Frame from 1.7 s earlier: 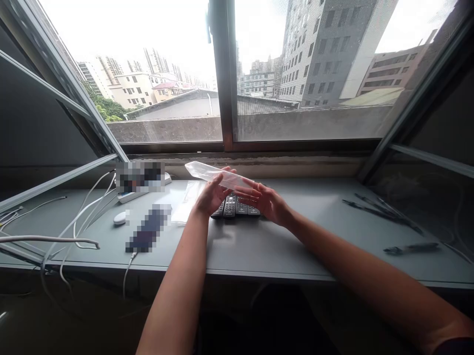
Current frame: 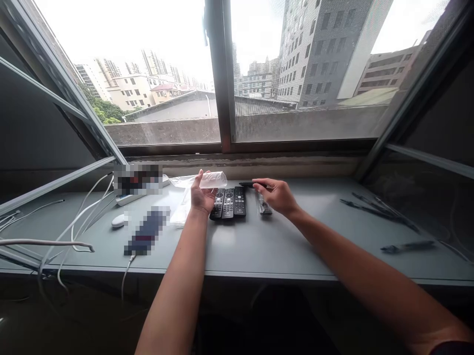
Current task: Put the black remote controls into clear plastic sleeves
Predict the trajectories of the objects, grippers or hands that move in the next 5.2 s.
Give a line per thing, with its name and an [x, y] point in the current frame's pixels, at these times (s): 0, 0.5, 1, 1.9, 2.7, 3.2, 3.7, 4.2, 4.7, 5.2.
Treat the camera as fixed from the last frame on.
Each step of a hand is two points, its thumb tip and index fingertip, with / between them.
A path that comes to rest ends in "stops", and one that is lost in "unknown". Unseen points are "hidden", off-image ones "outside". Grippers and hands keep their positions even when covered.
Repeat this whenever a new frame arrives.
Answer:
black remote control: [256, 185] [261, 180] [255, 186] [258, 189] [255, 185] [259, 188] [258, 187] [257, 185] [246, 192] [242, 196]
right hand: [254, 186]/[252, 182] [260, 183]/[263, 171] [258, 181]/[247, 183] [261, 181]/[249, 182] [258, 182]/[247, 182] [259, 183]/[249, 182] [258, 183]/[250, 183] [248, 193]/[250, 185] [249, 190]/[241, 183] [246, 193]/[238, 186]

